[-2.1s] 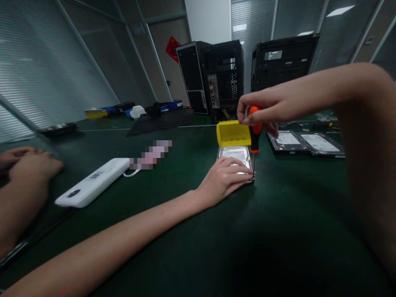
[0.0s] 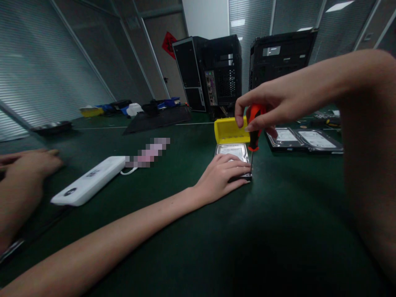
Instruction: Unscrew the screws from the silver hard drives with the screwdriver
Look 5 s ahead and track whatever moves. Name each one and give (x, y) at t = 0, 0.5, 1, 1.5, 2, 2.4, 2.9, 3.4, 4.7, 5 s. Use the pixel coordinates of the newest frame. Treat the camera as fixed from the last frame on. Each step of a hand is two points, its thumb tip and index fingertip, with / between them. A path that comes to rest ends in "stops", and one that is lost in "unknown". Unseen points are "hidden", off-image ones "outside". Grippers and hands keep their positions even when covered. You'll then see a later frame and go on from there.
right hand: (249, 129)/(239, 125) (240, 120)/(240, 122) (241, 121)/(238, 126) (237, 119)/(238, 122) (251, 136)/(240, 123) (249, 134)/(242, 124) (252, 135)/(240, 124) (251, 137)/(245, 130) (244, 122)/(250, 124) (245, 127)/(247, 124)

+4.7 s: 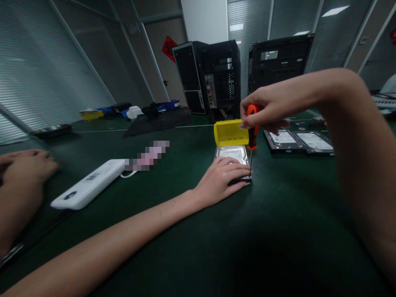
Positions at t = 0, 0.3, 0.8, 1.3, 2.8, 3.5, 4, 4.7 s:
right hand: (243, 126)/(249, 127) (244, 131)/(245, 127) (240, 133)/(243, 131) (238, 130)/(246, 132) (225, 113)/(237, 123) (235, 120)/(238, 124) (237, 120)/(239, 127) (230, 117)/(244, 131)

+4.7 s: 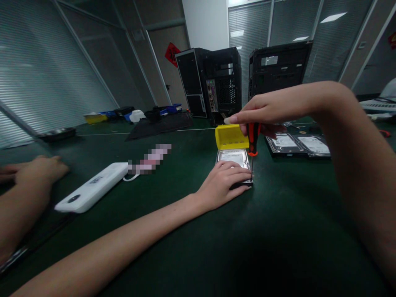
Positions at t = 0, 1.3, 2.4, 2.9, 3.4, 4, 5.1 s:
right hand: (233, 123)/(247, 135) (246, 137)/(245, 132) (254, 139)/(247, 130) (245, 135)/(245, 134) unknown

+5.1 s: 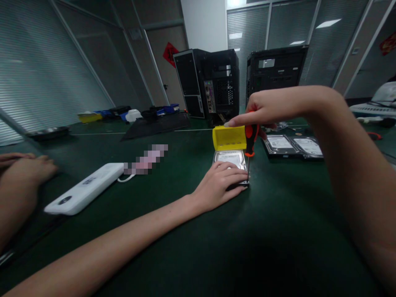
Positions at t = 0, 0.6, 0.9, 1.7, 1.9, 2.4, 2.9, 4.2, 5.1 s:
left hand: (245, 189)/(253, 180) (245, 188)/(253, 180) (245, 188)/(253, 179) (245, 188)/(253, 180) (246, 188)/(253, 179) (246, 189)/(254, 179) (244, 192)/(254, 180) (237, 195)/(251, 180) (239, 190)/(249, 180)
right hand: (232, 125)/(252, 133) (229, 125)/(235, 129) (225, 121)/(234, 132) (232, 129)/(234, 133) (230, 128)/(235, 133) (235, 128)/(236, 133) (237, 129)/(239, 133) (237, 129)/(240, 134) (233, 136)/(235, 134)

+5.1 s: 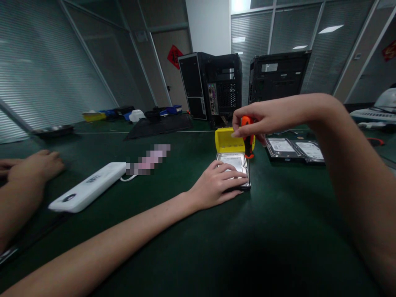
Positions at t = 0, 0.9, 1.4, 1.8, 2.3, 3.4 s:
orange and black screwdriver: (248, 148) (252, 148) (252, 148) (254, 149) (257, 142) (297, 144)
left hand: (241, 192)/(251, 182) (241, 191)/(251, 182) (242, 192)/(247, 183) (241, 191)/(250, 182) (244, 191)/(244, 168) (249, 203)/(266, 168)
right hand: (238, 139)/(238, 136) (245, 140)/(242, 139) (238, 138)/(248, 139) (245, 136)/(245, 138) (254, 127)/(255, 133) (269, 127)/(269, 135)

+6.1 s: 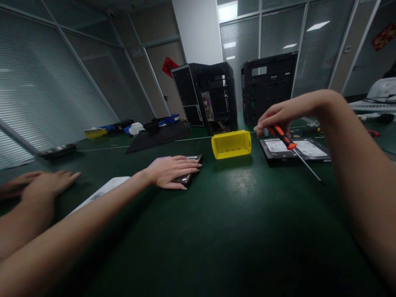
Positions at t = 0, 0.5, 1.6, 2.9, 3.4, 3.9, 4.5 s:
orange and black screwdriver: (293, 148) (287, 150) (288, 142) (280, 150) (276, 153) (273, 149) (292, 137)
silver hard drive: (185, 169) (185, 162) (189, 157) (192, 156) stops
silver hard drive: (278, 150) (278, 150) (277, 149) (267, 166) (264, 187) (263, 193) (263, 193)
left hand: (186, 189)/(201, 173) (185, 178)/(197, 161) (193, 170)/(201, 154) (253, 198)/(249, 161) (263, 206)/(258, 154) (247, 183)/(239, 155) (271, 248)/(251, 166)
right hand: (261, 130)/(259, 136) (255, 133)/(254, 140) (273, 139)/(274, 137) (267, 153)/(263, 154) (260, 161)/(253, 164) (251, 155)/(243, 156) (272, 133)/(262, 134)

